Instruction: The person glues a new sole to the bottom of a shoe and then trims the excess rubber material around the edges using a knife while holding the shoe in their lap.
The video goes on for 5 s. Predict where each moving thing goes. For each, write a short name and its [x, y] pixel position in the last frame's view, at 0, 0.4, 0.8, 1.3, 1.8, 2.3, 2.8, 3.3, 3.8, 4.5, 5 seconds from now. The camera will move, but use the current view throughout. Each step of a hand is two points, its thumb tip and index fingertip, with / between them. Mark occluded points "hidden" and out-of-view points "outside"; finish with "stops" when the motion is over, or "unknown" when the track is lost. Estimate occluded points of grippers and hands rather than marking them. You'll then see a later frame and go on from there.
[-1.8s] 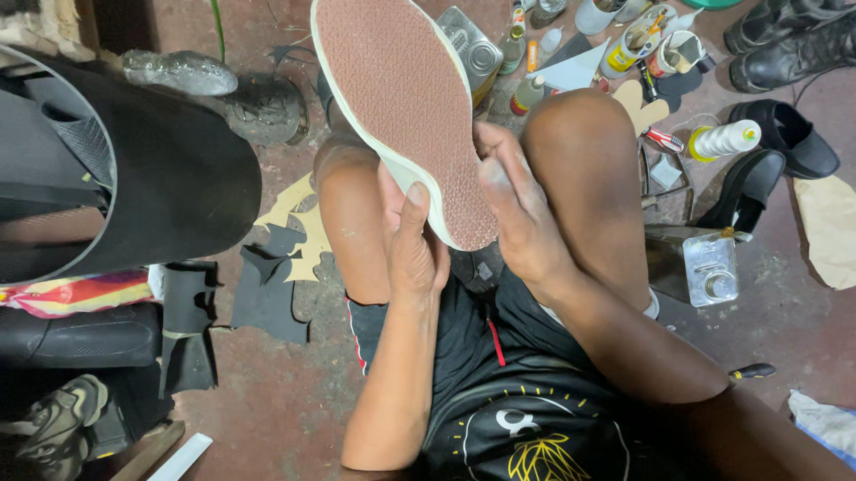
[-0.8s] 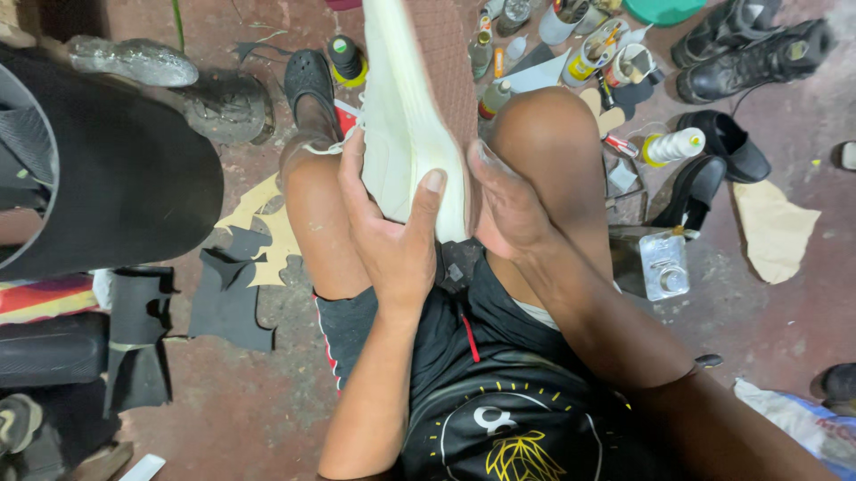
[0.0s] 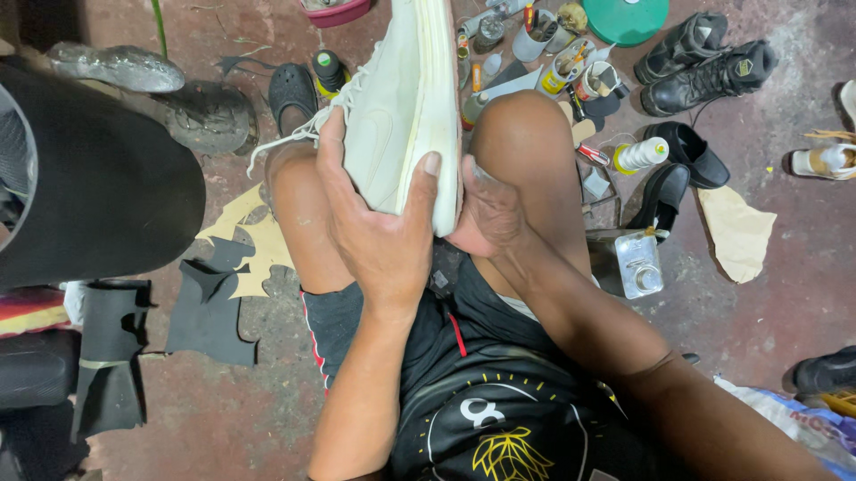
white sneaker with brown sole: [408, 114] [398, 105] [404, 95] [362, 142] [330, 198] [328, 243] [299, 206] [316, 211] [363, 169] [386, 164] [373, 170]
long dark cobbler's knife: hidden hidden hidden hidden hidden hidden hidden hidden [576, 228] [592, 211] [681, 210]
left hand: [431, 162]/[335, 112] [402, 153]/[335, 114] [398, 155]/[329, 112] [396, 268]/[342, 208] [264, 309]/[225, 284] [206, 238]/[248, 165] [221, 160]/[235, 131] [232, 164]/[262, 122] [273, 123]/[322, 107] [322, 122]/[337, 95] [302, 134]/[332, 109]
right hand: [472, 159]/[416, 135] [444, 185]/[419, 130] [473, 198]/[415, 130] [443, 125]/[387, 131] [413, 143]/[364, 171] [399, 314]/[398, 224] [637, 198]/[627, 170] [588, 223]/[600, 216] [562, 220]/[568, 221] [605, 206]/[611, 208] [741, 162]/[720, 156]

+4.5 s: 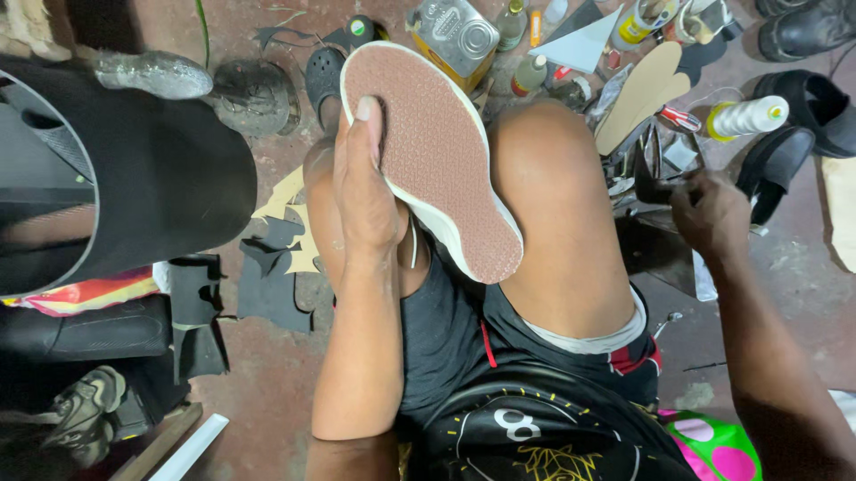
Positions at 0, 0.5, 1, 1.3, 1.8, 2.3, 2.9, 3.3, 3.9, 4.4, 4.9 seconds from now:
white sneaker with brown sole: [428, 154] [415, 160] [426, 161] [432, 166] [439, 168] [447, 170] [450, 170] [445, 173] [447, 169] [446, 167] [443, 163]
long dark cobbler's knife: [665, 191] [790, 215] [646, 263] [589, 254] [605, 227] [564, 240] [572, 231] [562, 232] [557, 231] [553, 227] [548, 230]
left hand: [359, 112]/[376, 78] [339, 125]/[371, 94] [355, 124]/[375, 90] [367, 117]/[386, 87] [400, 111]/[406, 89] [409, 116]/[425, 78] [412, 117]/[429, 80] [410, 118]/[424, 81] [410, 114]/[424, 80] [405, 113]/[417, 79] [402, 110]/[412, 74]
right hand: [682, 187]/[690, 188] outside [691, 247]/[673, 200] [587, 253]/[546, 193] [625, 216]/[566, 256] [561, 243]/[515, 262] [565, 228]/[517, 257] [557, 234]/[508, 253] [549, 235]/[515, 259] [541, 220]/[508, 256] [524, 229]/[505, 254]

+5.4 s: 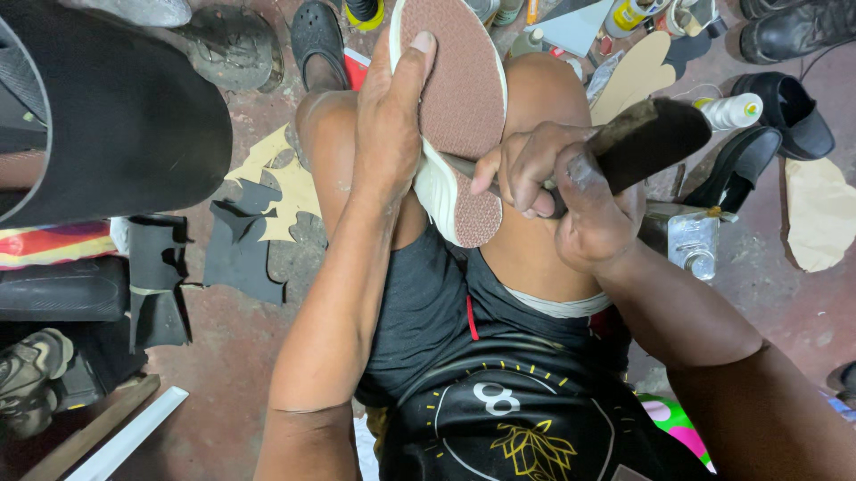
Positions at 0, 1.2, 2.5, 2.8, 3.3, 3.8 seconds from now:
white sneaker with brown sole: [456, 114] [455, 114] [433, 122] [427, 123] [421, 119] [415, 123]
long dark cobbler's knife: [588, 171] [589, 162] [616, 194] [609, 190] [599, 209] [596, 212]
left hand: [421, 44]/[428, 7] [419, 44]/[426, 17] [375, 125]/[371, 140] [427, 164]/[404, 174] [421, 171]/[407, 176] [417, 179]/[407, 184]
right hand: [573, 162]/[529, 207] [580, 135]/[537, 200] [630, 186]/[553, 222] [614, 182]/[545, 224] [600, 214]/[529, 233] [596, 227]/[527, 238]

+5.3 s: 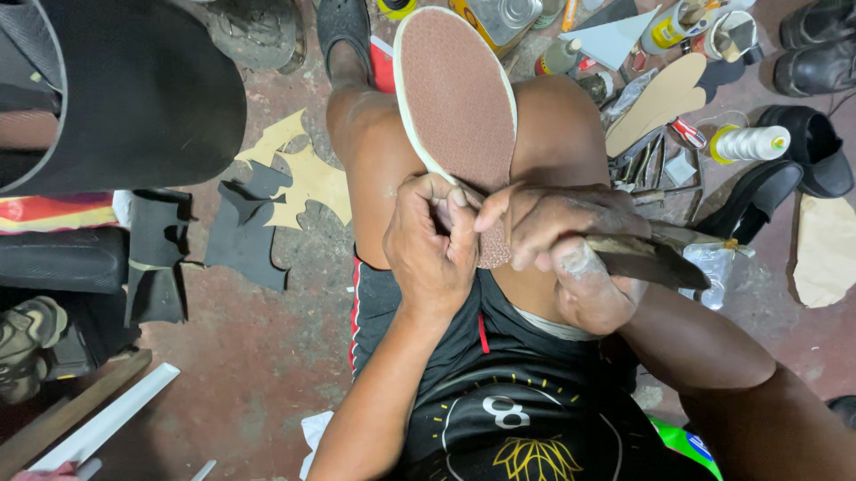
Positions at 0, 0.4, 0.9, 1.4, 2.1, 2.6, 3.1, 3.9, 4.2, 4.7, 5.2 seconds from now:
long dark cobbler's knife: [595, 247] [593, 245] [609, 209] [686, 219] [636, 226] [610, 236] [607, 240] [598, 228] [604, 227] stops
left hand: [461, 189]/[447, 192] [461, 189]/[446, 194] [458, 188]/[447, 189] [455, 170]/[437, 187] [441, 196]/[435, 199] [443, 196]/[437, 198] [442, 196]/[438, 199] [445, 199]/[441, 202] [444, 198]/[442, 201] [442, 193]/[443, 195] [448, 37]/outside
right hand: [567, 247]/[528, 263] [568, 245]/[530, 264] [598, 204]/[538, 240] [701, 218]/[598, 236] [631, 234]/[559, 258] [586, 239]/[537, 266] [587, 234]/[538, 271] [577, 235]/[529, 263] [591, 231]/[535, 261] [581, 225]/[535, 248] [597, 216]/[544, 249]

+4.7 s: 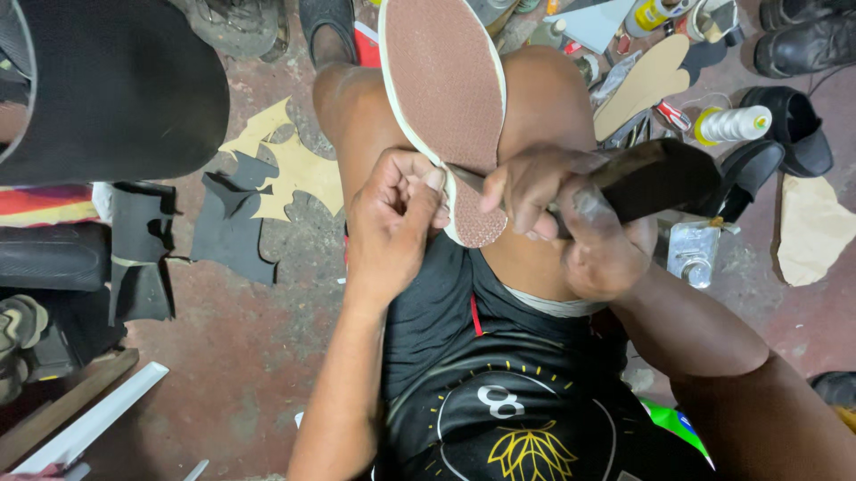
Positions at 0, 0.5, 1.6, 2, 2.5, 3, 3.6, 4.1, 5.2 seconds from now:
white sneaker with brown sole: [447, 110] [445, 113] [446, 104] [447, 105] [438, 92] [437, 86] [436, 82] stops
long dark cobbler's knife: [595, 196] [598, 196] [590, 184] [594, 190] [615, 163] [600, 153] [608, 156] [607, 166] [616, 176]
left hand: [435, 177]/[436, 180] [437, 16]/outside [413, 9]/outside [413, 10]/outside outside outside outside outside outside
right hand: [575, 198]/[529, 227] [590, 188]/[538, 227] [580, 183]/[528, 219] [573, 194]/[533, 233] [607, 149]/[548, 207] [592, 140]/[544, 208] [625, 149]/[544, 201] [603, 152]/[545, 208] [615, 160]/[549, 209]

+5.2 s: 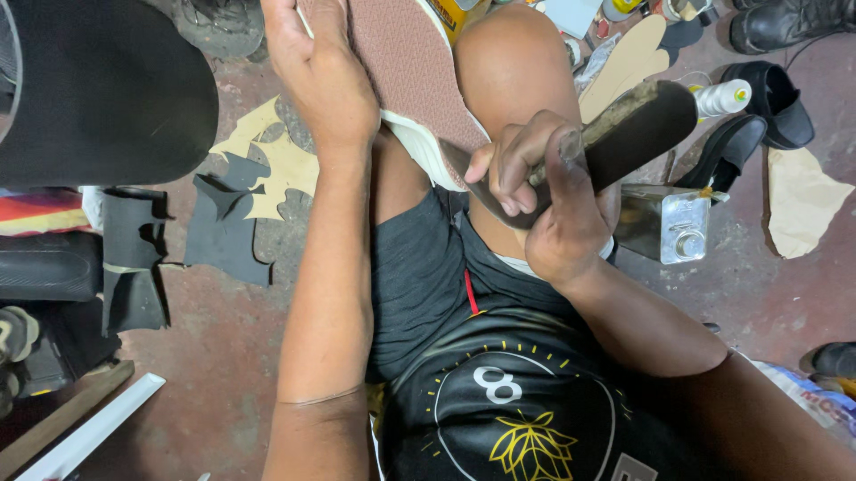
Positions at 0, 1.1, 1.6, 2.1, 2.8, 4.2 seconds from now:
long dark cobbler's knife: [578, 158] [568, 179] [573, 177] [543, 220] [545, 220] [617, 188]
left hand: outside outside outside/[322, 16] outside outside/[324, 4] unknown
right hand: [573, 141]/[518, 195] [555, 158]/[506, 203] [556, 156]/[510, 190] [526, 201]/[499, 229] [525, 195]/[496, 215] [658, 172]/[573, 203]

